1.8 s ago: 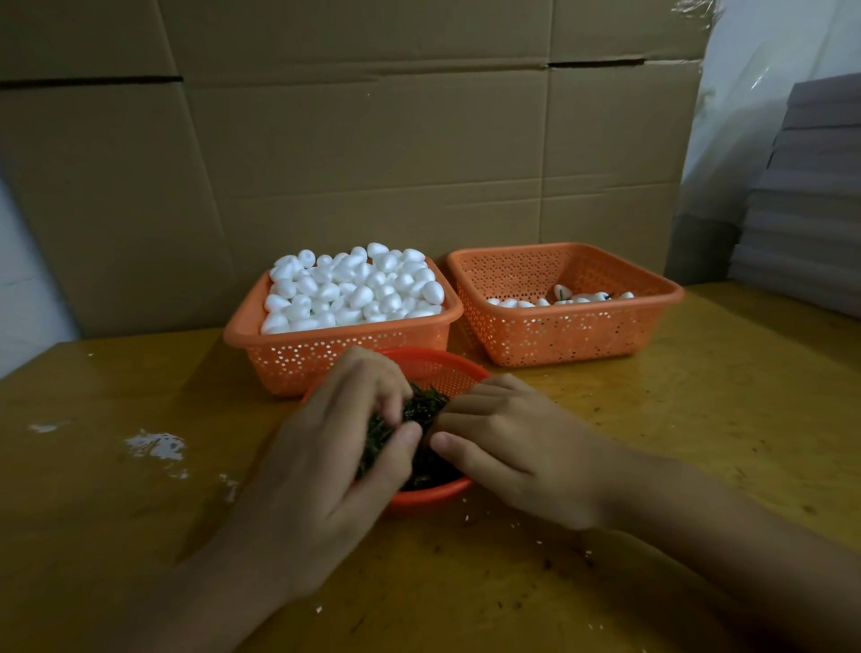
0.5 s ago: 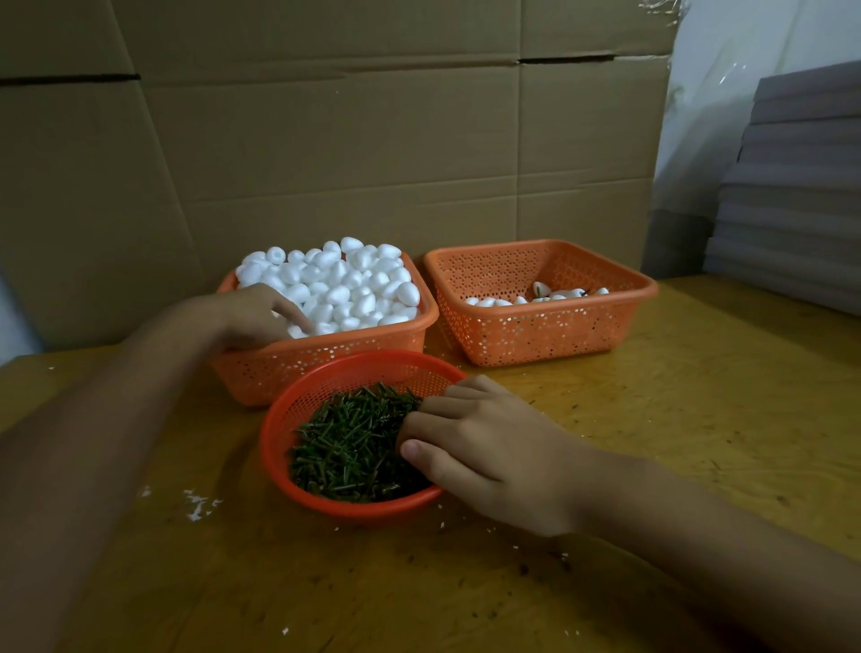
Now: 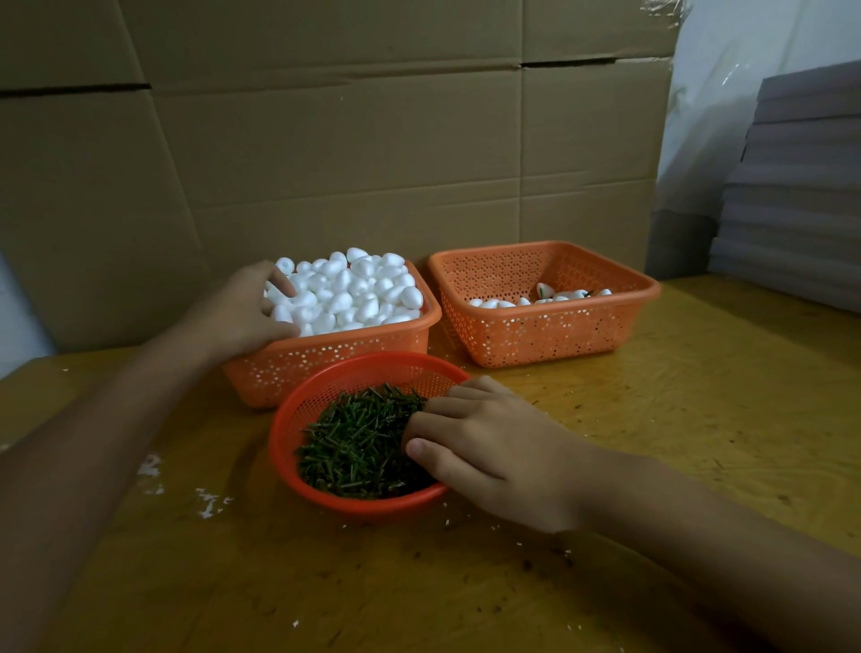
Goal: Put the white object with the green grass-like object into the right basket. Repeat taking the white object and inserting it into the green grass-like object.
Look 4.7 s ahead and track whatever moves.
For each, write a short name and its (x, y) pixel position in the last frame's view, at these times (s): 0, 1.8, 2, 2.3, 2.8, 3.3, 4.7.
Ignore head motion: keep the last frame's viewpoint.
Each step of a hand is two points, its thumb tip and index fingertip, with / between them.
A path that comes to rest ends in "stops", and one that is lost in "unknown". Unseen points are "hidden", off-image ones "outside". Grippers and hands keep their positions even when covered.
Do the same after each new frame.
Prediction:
white foam egg: (281, 314) hidden (321, 421) (322, 425) (325, 428) (326, 429) (319, 440)

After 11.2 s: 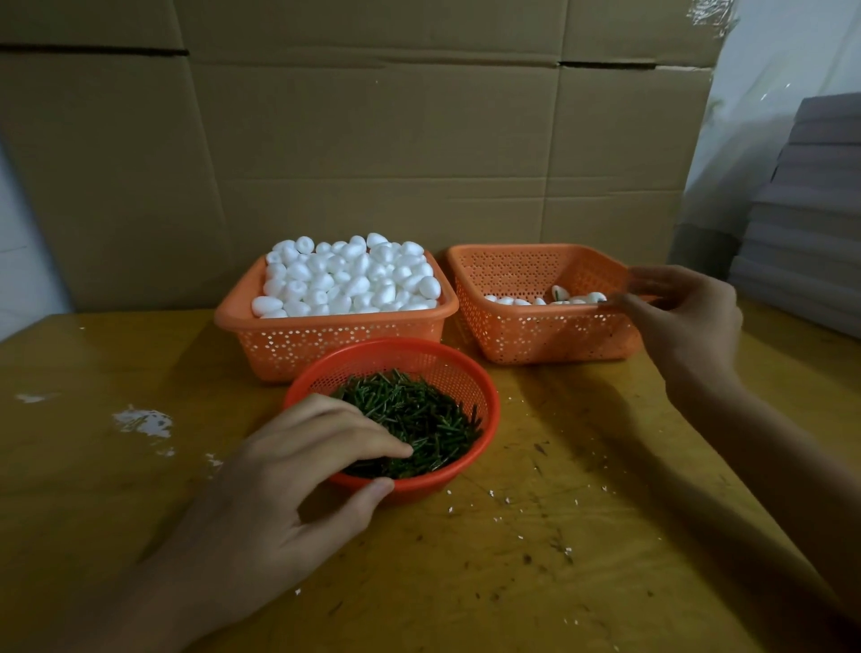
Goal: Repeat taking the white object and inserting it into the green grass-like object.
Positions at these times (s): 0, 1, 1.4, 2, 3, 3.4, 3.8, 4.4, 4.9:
white foam egg: hidden hidden hidden hidden (380, 341) (390, 416) (381, 400) (375, 398) (371, 401)
small green stem: hidden hidden hidden hidden hidden (419, 377) (424, 378) (422, 395) (421, 387)
right hand: (618, 292)/(636, 268) (416, 429)/(414, 447) (414, 427)/(415, 443) (416, 430)/(421, 444) (427, 422)/(419, 408) (444, 377)/(435, 370) (435, 388)/(431, 371) (427, 406)/(440, 397) (436, 402)/(433, 395)

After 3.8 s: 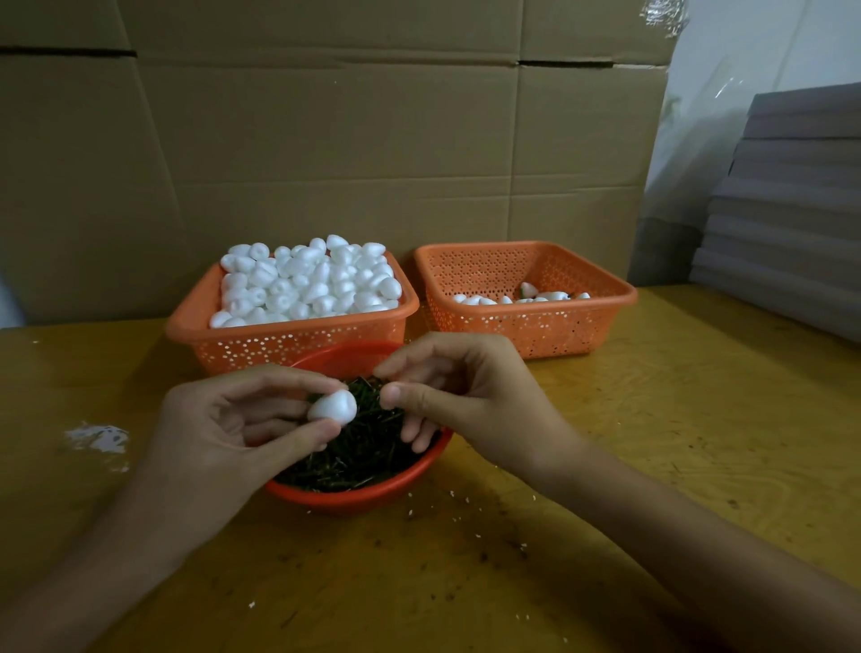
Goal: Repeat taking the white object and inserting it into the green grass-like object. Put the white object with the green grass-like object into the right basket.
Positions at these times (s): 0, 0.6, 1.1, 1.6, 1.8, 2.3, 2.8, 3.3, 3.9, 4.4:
white foam egg: (334, 408) (326, 407) (323, 410) (329, 416) (330, 418) (330, 426) (335, 425) (338, 426) (338, 419) (331, 404)
left hand: (343, 431)/(332, 380) (333, 441)/(326, 383) (348, 452)/(318, 383) (347, 449)/(314, 387) (337, 450)/(311, 393) (334, 447)/(316, 400) (336, 446)/(331, 396) (336, 453)/(329, 399) (361, 461)/(337, 402) (344, 434)/(332, 363)
right hand: (390, 393)/(386, 376) (381, 411)/(395, 402) (391, 407)/(389, 400) (397, 376)/(392, 380) (399, 372)/(393, 373) (393, 381)/(393, 383) (391, 389)/(401, 395) (392, 377)/(401, 387) (395, 391)/(387, 389) (392, 391)/(388, 388)

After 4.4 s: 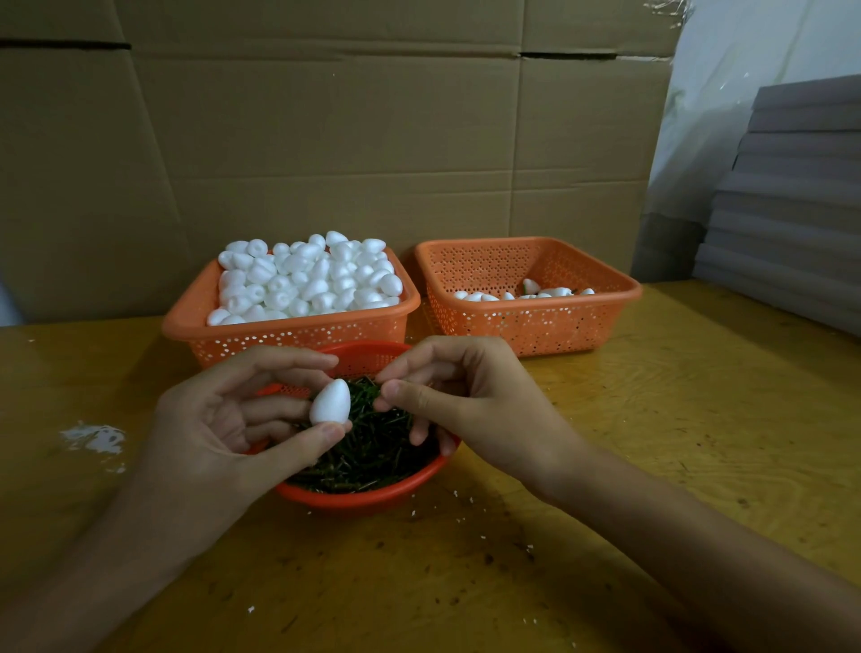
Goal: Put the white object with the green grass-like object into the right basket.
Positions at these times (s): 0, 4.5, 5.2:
left hand: (344, 434)/(332, 361) (384, 517)/(391, 495) (270, 309)/(282, 333)
right hand: (394, 390)/(389, 386) (375, 427)/(389, 454) (375, 429)/(390, 451)

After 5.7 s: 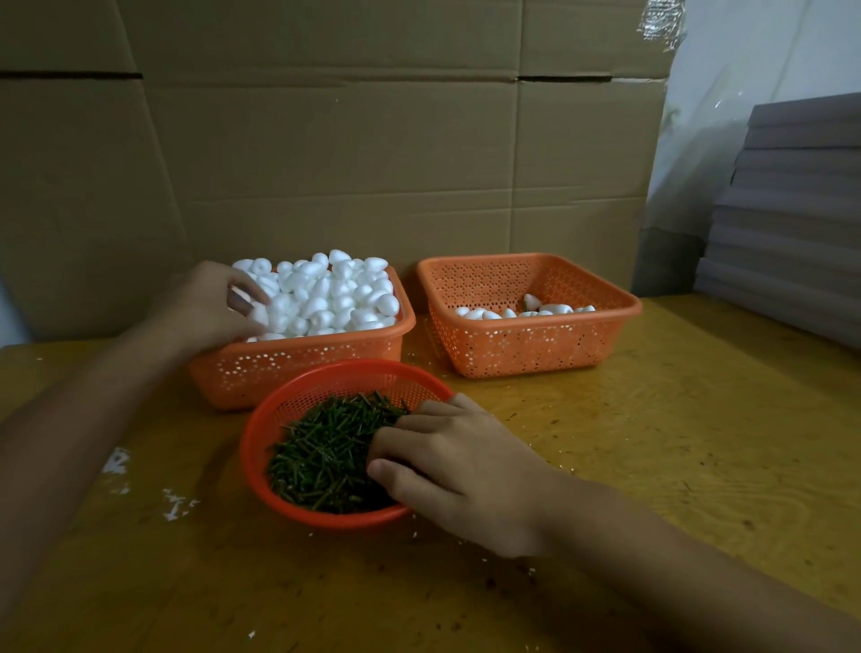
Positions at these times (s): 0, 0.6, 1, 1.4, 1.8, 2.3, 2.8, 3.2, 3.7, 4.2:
white foam egg: (258, 316) (351, 378) (343, 410) (346, 418) (347, 424) (352, 436) (354, 452) (360, 452) (369, 459) (365, 448)
small green stem: hidden hidden hidden (384, 451) (381, 451) (381, 452) (385, 436) (387, 424) (390, 408) (403, 430)
left hand: (264, 338)/(269, 310) (353, 399)/(359, 351) (343, 427)/(354, 387) (345, 437)/(355, 400) (348, 453)/(348, 402) (355, 474)/(353, 438) (362, 486)/(369, 448) (365, 489)/(379, 415) (381, 499)/(388, 406) (378, 482)/(389, 420)
right hand: (371, 460)/(380, 470) (382, 473)/(374, 463) (413, 466)/(390, 464) (395, 452)/(383, 450) (398, 451)/(382, 448) (397, 451)/(380, 448) (397, 449)/(378, 447) (392, 447)/(378, 445) (410, 407)/(404, 398) (423, 433)/(403, 413)

